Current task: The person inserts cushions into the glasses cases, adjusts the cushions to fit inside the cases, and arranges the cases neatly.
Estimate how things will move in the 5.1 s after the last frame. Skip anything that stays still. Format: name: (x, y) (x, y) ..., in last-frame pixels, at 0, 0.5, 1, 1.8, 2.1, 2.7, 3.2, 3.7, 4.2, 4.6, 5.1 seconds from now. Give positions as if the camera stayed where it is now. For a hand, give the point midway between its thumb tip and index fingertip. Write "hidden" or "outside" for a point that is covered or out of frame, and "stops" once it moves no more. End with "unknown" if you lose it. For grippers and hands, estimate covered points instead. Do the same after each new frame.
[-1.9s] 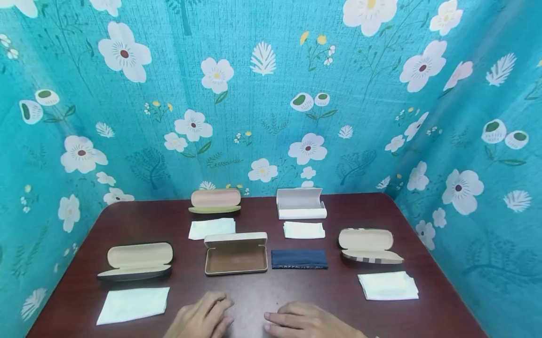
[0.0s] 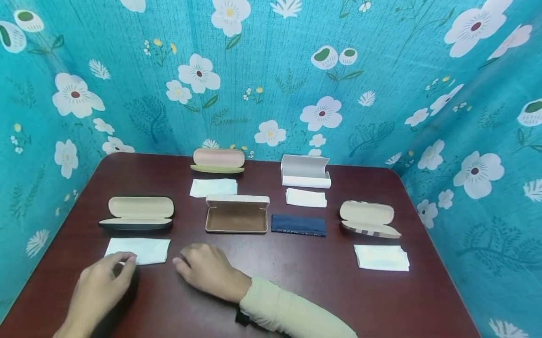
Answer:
white cloth: (139, 250) (139, 250) (136, 252) (136, 252) (136, 252) (135, 250) (136, 253) (134, 244) (131, 229) (136, 217) (136, 208)
left hand: (136, 260) (107, 255) (106, 253) (109, 254) (109, 255) (110, 257) (107, 260) (102, 244) (98, 230) (104, 218) (107, 209)
right hand: (186, 264) (173, 256) (169, 251) (170, 250) (167, 249) (168, 252) (169, 251) (165, 244) (166, 225) (169, 215) (170, 208)

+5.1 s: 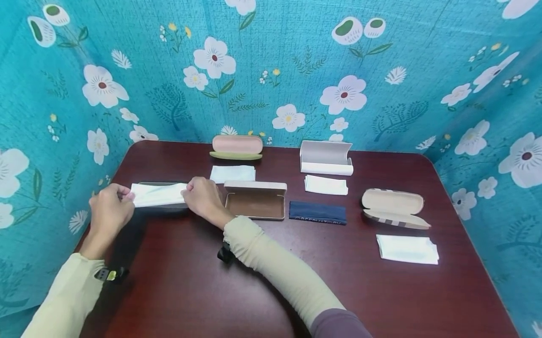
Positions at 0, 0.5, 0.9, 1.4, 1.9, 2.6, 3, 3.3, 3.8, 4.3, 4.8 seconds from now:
white cloth: (158, 194) (157, 196) (159, 198) (158, 197) (159, 202) (158, 203) (159, 204) (160, 205) (154, 207) stops
black glasses case: (159, 206) (159, 206) (159, 206) (159, 206) (159, 206) (159, 206) (159, 206) (159, 206) (159, 206) (159, 206) (146, 204)
left hand: (133, 195) (131, 194) (135, 195) (137, 190) (140, 202) (134, 196) (137, 192) (141, 184) (117, 173) (150, 194) (154, 199)
right hand: (190, 194) (191, 199) (191, 201) (189, 205) (191, 205) (187, 199) (182, 196) (172, 199) (169, 199) (162, 202) (167, 203)

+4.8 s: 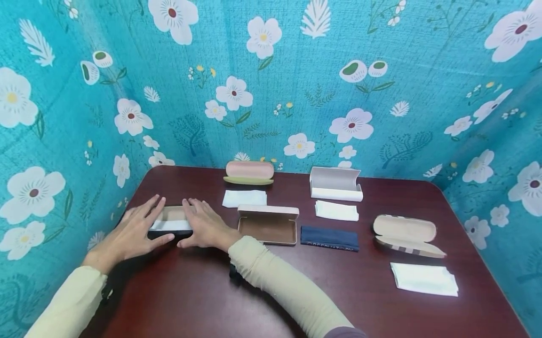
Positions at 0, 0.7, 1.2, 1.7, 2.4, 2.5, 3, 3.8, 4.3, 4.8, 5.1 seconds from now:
black glasses case: (171, 222) (172, 222) (172, 224) (172, 223) (165, 231) stops
left hand: (172, 218) (174, 222) (172, 223) (169, 224) (163, 234) (163, 235) (162, 242) (184, 238) (207, 240) (225, 241) (239, 241)
right hand: (184, 222) (188, 220) (187, 223) (186, 222) (186, 228) (185, 230) (182, 236) (191, 238) (208, 238) (226, 243) (241, 244)

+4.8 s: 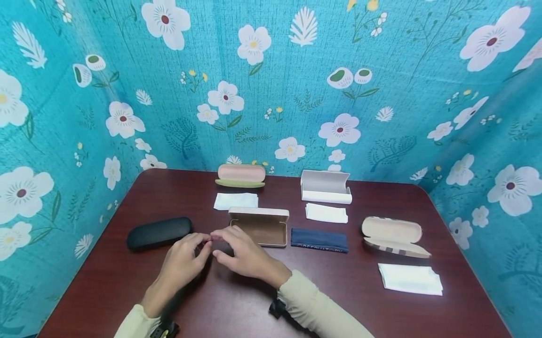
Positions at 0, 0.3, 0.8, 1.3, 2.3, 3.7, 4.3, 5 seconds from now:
left hand: (215, 243) (229, 242) (250, 244) (275, 243) (299, 236) (305, 239) stops
right hand: (216, 244) (231, 245) (261, 237) (288, 233) (345, 222) (348, 239) stops

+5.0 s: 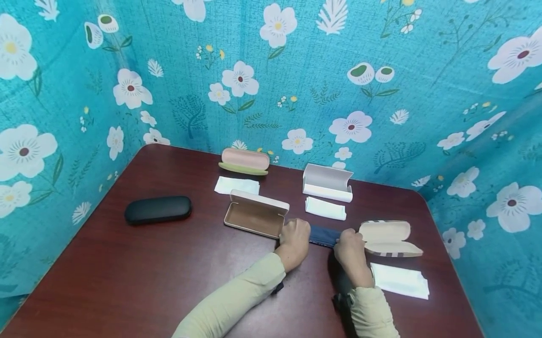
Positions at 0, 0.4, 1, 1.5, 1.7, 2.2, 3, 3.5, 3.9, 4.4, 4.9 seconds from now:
navy blue cloth: (324, 236) (324, 237) (322, 237) (320, 237) (321, 235) (319, 235) (304, 233) (292, 230) (285, 227) (275, 225) (266, 222)
left hand: (304, 235) (306, 238) (301, 237) (298, 238) (298, 237) (298, 235) (283, 229) (270, 225) (263, 223) (254, 221) (244, 220)
right hand: (348, 241) (347, 242) (346, 244) (347, 242) (347, 241) (348, 241) (334, 238) (323, 234) (316, 232) (307, 229) (297, 226)

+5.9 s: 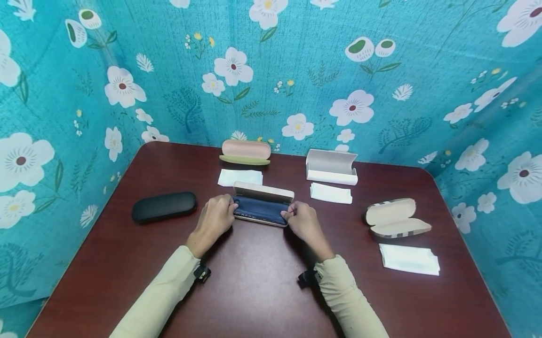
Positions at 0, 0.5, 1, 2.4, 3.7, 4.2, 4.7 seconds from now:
left hand: (238, 207) (239, 208) (241, 207) (242, 208) (262, 189) (261, 204) (260, 206)
right hand: (289, 214) (288, 214) (288, 214) (288, 212) (272, 196) (273, 205) (274, 209)

